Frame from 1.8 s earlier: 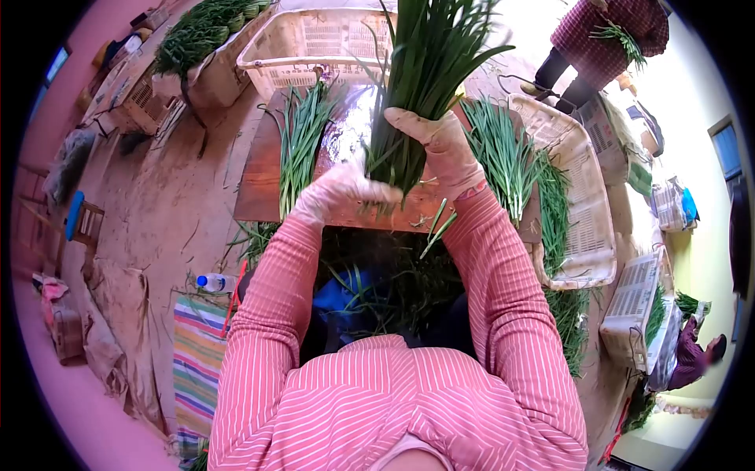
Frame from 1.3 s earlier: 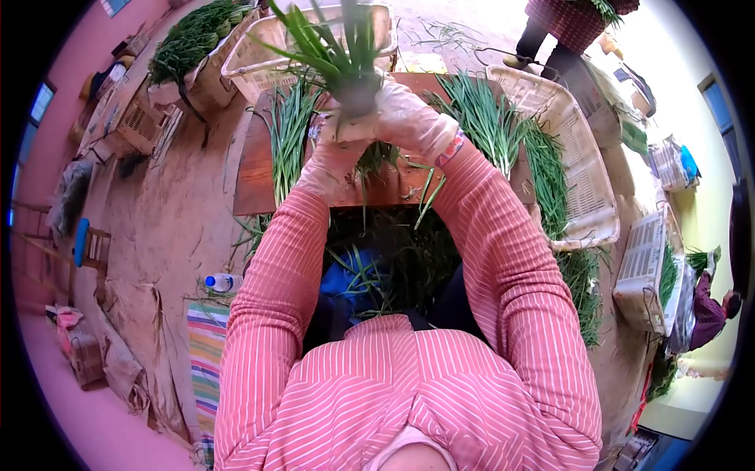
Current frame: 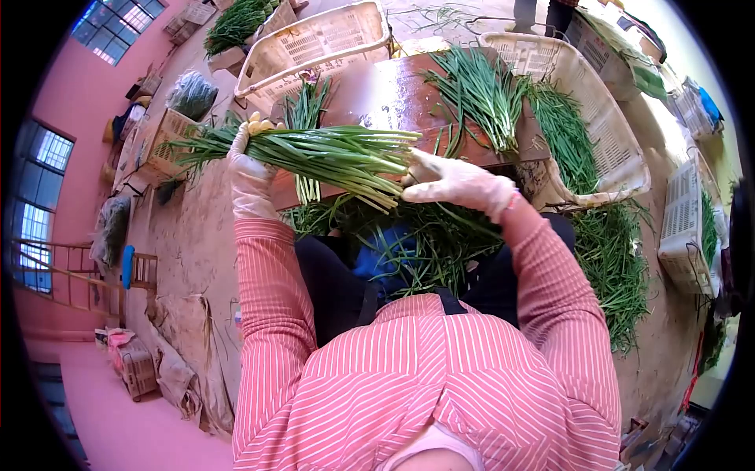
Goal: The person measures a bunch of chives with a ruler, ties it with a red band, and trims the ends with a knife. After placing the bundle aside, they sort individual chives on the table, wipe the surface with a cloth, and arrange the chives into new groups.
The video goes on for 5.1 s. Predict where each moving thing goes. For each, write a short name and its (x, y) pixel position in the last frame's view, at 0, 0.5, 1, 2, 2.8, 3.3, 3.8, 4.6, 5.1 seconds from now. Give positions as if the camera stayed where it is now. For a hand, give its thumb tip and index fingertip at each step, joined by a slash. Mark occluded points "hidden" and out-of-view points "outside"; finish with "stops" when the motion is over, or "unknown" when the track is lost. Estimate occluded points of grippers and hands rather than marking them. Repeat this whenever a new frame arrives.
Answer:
large bunch of chives: (309, 153) (301, 136) (300, 149) (289, 185) (290, 204) (280, 212) (280, 204) (373, 136) (372, 123)
left hand: (240, 129)/(252, 115) (245, 133)/(253, 123) (248, 159)/(255, 147) (232, 189)/(238, 175) (225, 186)/(230, 184) (221, 183)/(235, 189) (234, 169)/(248, 178) (353, 92)/(361, 98) (383, 162)/(369, 170)
right hand: (417, 188)/(417, 162) (391, 211)/(398, 174) (470, 171)/(454, 169) (488, 182)/(498, 161) (462, 174)/(464, 177) (394, 116)/(398, 102) (390, 166)/(377, 153) (467, 139)/(464, 128) (479, 140)/(475, 130)

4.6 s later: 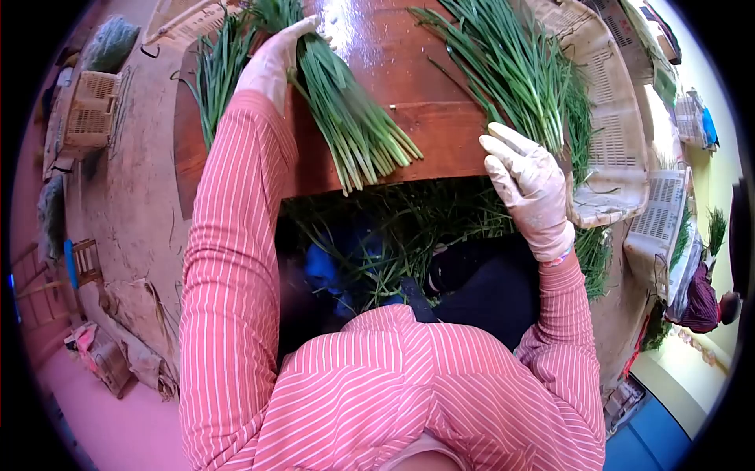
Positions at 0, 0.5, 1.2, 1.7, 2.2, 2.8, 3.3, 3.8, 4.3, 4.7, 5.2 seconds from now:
blue cloth: (340, 265) (340, 265) (345, 312) (291, 298) (316, 300) (480, 370) (466, 265) (379, 246) (365, 241) (388, 246) (386, 254)
left hand: (299, 26)/(312, 34) (349, 183)/(325, 186) (316, 344)/(326, 316) (231, 331)/(243, 297) (244, 350)/(252, 328) (443, 396)/(440, 369) (348, 133)/(358, 107) (349, 101)/(368, 70) stops
right hand: (493, 161)/(492, 142) (510, 168)/(509, 151) (460, 239)/(461, 221) (371, 274)/(366, 215) (420, 252)/(406, 253) (512, 460)/(534, 425) (500, 204)/(516, 166) (409, 224)/(386, 213) (393, 226)/(371, 216) (436, 233)/(413, 217) (424, 257)/(407, 241)

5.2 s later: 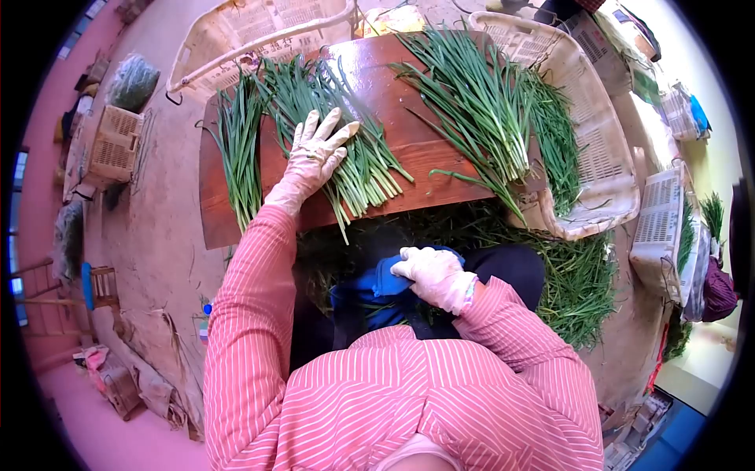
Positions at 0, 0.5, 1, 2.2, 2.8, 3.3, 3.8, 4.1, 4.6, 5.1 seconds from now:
large bunch of chives: (330, 132) (321, 125) (307, 130) stops
blue cloth: (383, 283) (390, 282) (378, 277) (356, 242) (364, 298) stops
small handful of chives: hidden hidden hidden hidden hidden (278, 159) (279, 187) (272, 193) (280, 187) (276, 187)
left hand: (339, 149)/(351, 122) (394, 167)/(326, 132) (341, 182)/(291, 151) (348, 155)/(356, 131) (259, 145)/(263, 131) (268, 196)/(283, 192) (299, 203)/(311, 208) (283, 199)/(300, 201) (296, 204)/(311, 209) (304, 208)/(311, 207)
right hand: (413, 280)/(398, 267) (404, 265)/(390, 252) (405, 266)/(390, 252) (360, 202)/(344, 190) (336, 223)/(334, 212) (322, 204)/(338, 196) (306, 223)/(312, 231) (338, 248)/(344, 254) (304, 220)/(321, 222) (317, 229)/(319, 237)

